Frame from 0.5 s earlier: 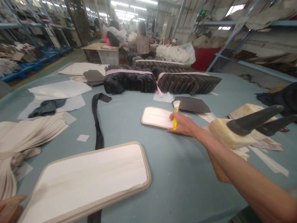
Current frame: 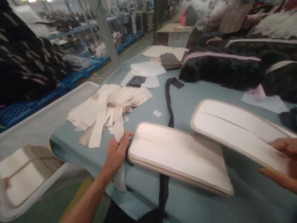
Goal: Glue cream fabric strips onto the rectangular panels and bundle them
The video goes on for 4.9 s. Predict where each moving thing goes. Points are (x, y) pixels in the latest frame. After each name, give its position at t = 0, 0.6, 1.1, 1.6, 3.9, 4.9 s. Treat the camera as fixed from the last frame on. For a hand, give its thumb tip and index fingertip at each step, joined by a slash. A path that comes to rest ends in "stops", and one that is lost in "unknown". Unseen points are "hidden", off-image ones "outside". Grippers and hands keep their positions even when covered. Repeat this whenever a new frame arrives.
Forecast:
yellow-handled glue brush: (261, 141) (203, 152) (202, 154) hidden (227, 164) (178, 148)
bunch of cream fabric strips: (119, 139) (122, 138) (133, 140) (132, 136) stops
white rectangular panel with beige edge: (222, 136) (174, 149) (175, 149) (177, 148) stops
left hand: (128, 132)/(132, 137) (127, 133)/(135, 139) (135, 141)/(136, 137) stops

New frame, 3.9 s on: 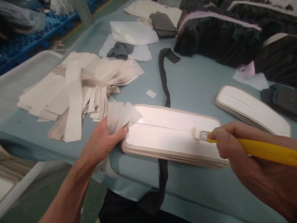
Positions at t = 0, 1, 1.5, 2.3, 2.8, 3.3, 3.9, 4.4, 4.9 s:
yellow-handled glue brush: (246, 146) (189, 134) (265, 151) (166, 191) (189, 209) (164, 120) (144, 116) stops
bunch of cream fabric strips: (118, 121) (121, 122) (116, 119) (111, 164) (141, 182) (102, 194) (115, 166) (104, 155) (122, 149)
single cream fabric strip: hidden hidden hidden hidden (154, 166) (153, 153) (158, 155) (160, 154) (158, 152)
left hand: (128, 126)/(122, 121) (127, 128)/(124, 120) (126, 126)/(120, 120) (113, 165)/(128, 168) (149, 203)/(152, 174) (110, 174)/(118, 160) (114, 154)/(122, 145) (109, 148)/(120, 141) (118, 144)/(127, 131)
right hand: (217, 131)/(219, 148) (163, 124)/(164, 140) (261, 136)/(246, 159) (131, 181)/(144, 180) (159, 178)/(164, 189) (151, 127)/(154, 129) (144, 120)/(138, 119) stops

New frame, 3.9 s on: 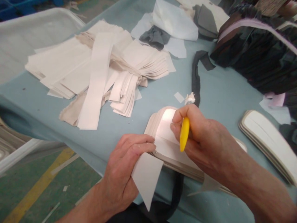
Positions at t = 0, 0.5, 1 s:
yellow-handled glue brush: (186, 124) (182, 123) (180, 120)
bunch of cream fabric strips: (147, 177) (134, 159) (153, 156)
left hand: (144, 161)/(155, 152) (139, 151)/(153, 146) (146, 148)/(161, 136)
right hand: (183, 128)/(177, 126) (180, 127)/(173, 124) (177, 126)/(172, 124)

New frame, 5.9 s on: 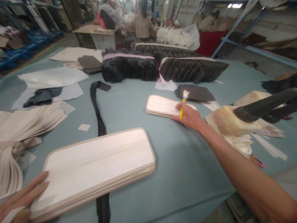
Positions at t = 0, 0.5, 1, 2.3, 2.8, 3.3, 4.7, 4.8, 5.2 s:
yellow-handled glue brush: (183, 105) hidden hidden (106, 161) (62, 174) (52, 177) (144, 147) (150, 145) (93, 159)
white rectangular panel with beige edge: (168, 107) hidden hidden (107, 160) (103, 161) stops

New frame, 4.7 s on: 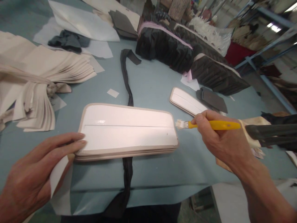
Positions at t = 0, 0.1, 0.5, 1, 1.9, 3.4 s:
yellow-handled glue brush: (197, 126) (202, 126) (150, 121) (85, 109) (157, 124) (250, 208)
bunch of cream fabric strips: (61, 180) (62, 180) (73, 175) (83, 174) (69, 175) (104, 201)
left hand: (67, 154)/(84, 144) (66, 156)/(84, 143) (65, 162)/(85, 147) (67, 165)/(85, 148) (69, 159)/(85, 147) (102, 183)/(119, 161)

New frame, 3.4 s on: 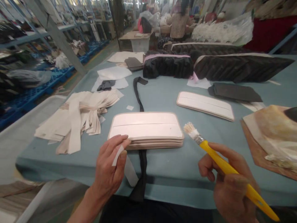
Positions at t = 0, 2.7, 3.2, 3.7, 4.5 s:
yellow-handled glue brush: (225, 167) outside hidden hidden (196, 136)
bunch of cream fabric strips: (123, 161) hidden hidden (130, 163) (128, 163)
right hand: (233, 171)/(206, 150) outside unknown

